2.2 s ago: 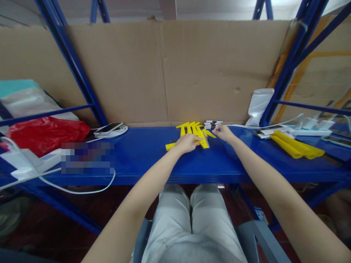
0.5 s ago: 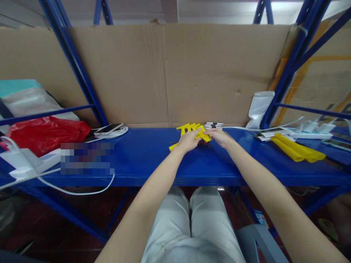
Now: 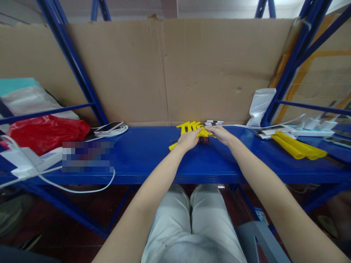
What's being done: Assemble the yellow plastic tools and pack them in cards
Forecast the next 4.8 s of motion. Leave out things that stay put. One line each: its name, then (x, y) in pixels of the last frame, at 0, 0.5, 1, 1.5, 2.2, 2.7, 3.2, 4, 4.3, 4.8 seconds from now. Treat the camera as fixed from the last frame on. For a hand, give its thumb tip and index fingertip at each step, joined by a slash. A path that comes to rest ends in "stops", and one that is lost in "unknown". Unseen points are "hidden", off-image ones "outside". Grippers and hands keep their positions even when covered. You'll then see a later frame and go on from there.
yellow plastic T-shaped tool: (188, 140) (187, 140) (187, 139) (195, 127) (188, 145) (189, 145) (188, 145) (187, 144) stops
red and black screwdriver: (202, 140) (202, 140) (202, 140) (202, 140) (202, 140) (202, 140) (202, 140) (202, 140) (200, 139) (204, 132)
left hand: (197, 137)/(201, 128) (197, 137)/(200, 129) (197, 137)/(200, 129) (196, 129)/(199, 122) (198, 134)/(200, 131) (199, 134)/(201, 131) (200, 134)/(200, 131) (195, 132)/(194, 129) (193, 131)/(191, 129) (189, 130)/(188, 128)
right hand: (203, 127)/(203, 131) (225, 136)/(220, 132) (225, 135)/(221, 134) (224, 135)/(221, 135) (202, 129)/(204, 131) (202, 128)/(204, 130) (202, 128)/(204, 130) (200, 132)/(203, 133) (198, 144)/(202, 141) (206, 122)/(213, 129)

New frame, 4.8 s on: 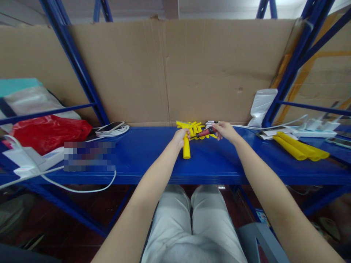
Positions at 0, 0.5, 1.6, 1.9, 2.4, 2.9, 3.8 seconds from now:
red and black screwdriver: (205, 132) (221, 125) (223, 122) (219, 121) stops
left hand: (191, 130)/(189, 128) (192, 135)/(193, 132) (194, 136)/(194, 134) (193, 136)/(194, 133) (193, 136)/(193, 133) (193, 136)/(193, 133) (196, 135)/(194, 133)
right hand: (207, 123)/(214, 129) (233, 111)/(232, 116) (236, 109)/(237, 116) (231, 109)/(233, 112) (233, 105)/(232, 112) (232, 104)/(235, 115) (231, 106)/(234, 116)

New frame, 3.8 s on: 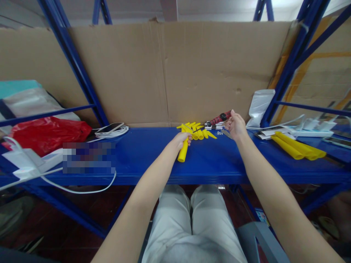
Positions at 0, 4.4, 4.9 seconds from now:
right hand: (229, 106)/(233, 116) (227, 109)/(227, 117) (224, 110)/(224, 113)

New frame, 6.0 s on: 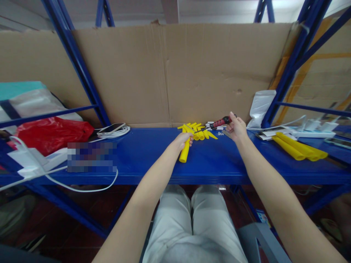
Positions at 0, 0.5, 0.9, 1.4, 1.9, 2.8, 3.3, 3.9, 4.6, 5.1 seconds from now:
red and black screwdriver: (219, 123) (220, 127) (209, 132) (199, 141) (200, 139) (203, 140) stops
left hand: (196, 135)/(194, 133) (192, 134)/(193, 132) (192, 133)/(193, 131) (192, 133)/(192, 131) (192, 133)/(192, 131) (193, 131)/(191, 122) (196, 134)/(198, 127) (197, 133)/(198, 128) stops
right hand: (229, 108)/(235, 120) (228, 111)/(235, 121) (215, 120)/(222, 126) (202, 138)/(210, 140) (202, 138)/(209, 139) (217, 132)/(216, 135) (224, 135)/(223, 133) (225, 138)/(220, 133) (220, 136)/(217, 137) (219, 139)/(217, 141)

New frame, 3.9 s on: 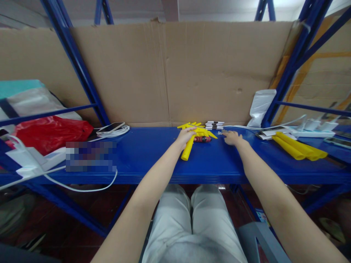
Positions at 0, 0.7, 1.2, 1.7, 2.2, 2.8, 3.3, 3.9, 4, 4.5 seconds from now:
left hand: (197, 133)/(198, 127) (197, 133)/(197, 128) (197, 135)/(199, 129) (201, 137)/(203, 131) (203, 138)/(205, 132) (200, 135)/(202, 128) (199, 143)/(203, 131) (199, 139)/(203, 129) stops
right hand: (224, 137)/(220, 133) (220, 135)/(217, 136) (219, 139)/(217, 140) (207, 132)/(208, 133) (206, 135)/(206, 137) (205, 132)/(205, 132) (205, 130)/(206, 133) (215, 125)/(211, 127) (221, 126)/(216, 126) (225, 138)/(221, 133)

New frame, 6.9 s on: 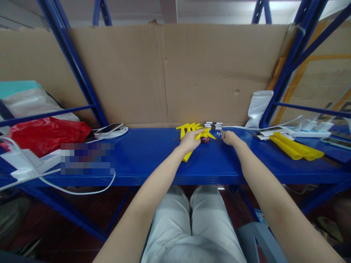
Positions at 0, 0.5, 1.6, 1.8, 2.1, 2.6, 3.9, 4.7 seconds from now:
yellow plastic T-shaped tool: (191, 148) (191, 146) (194, 146) (194, 146) (194, 146) (195, 146) (187, 140) (191, 144)
red and black screwdriver: (204, 140) (204, 140) (204, 140) (204, 140) (204, 140) (204, 140) (199, 134) (223, 122)
left hand: (198, 139)/(205, 129) (199, 137)/(205, 127) (203, 138)/(202, 128) (203, 138)/(202, 128) (203, 139)/(203, 128) (204, 141)/(203, 127) (189, 130)/(183, 123) (198, 138)/(194, 127)
right hand: (224, 138)/(221, 139) (224, 137)/(219, 135) (201, 129)/(208, 127) (202, 129)/(209, 127) (202, 129)/(208, 127) (204, 127)/(209, 124) (203, 127)/(207, 131) (240, 109)/(237, 118)

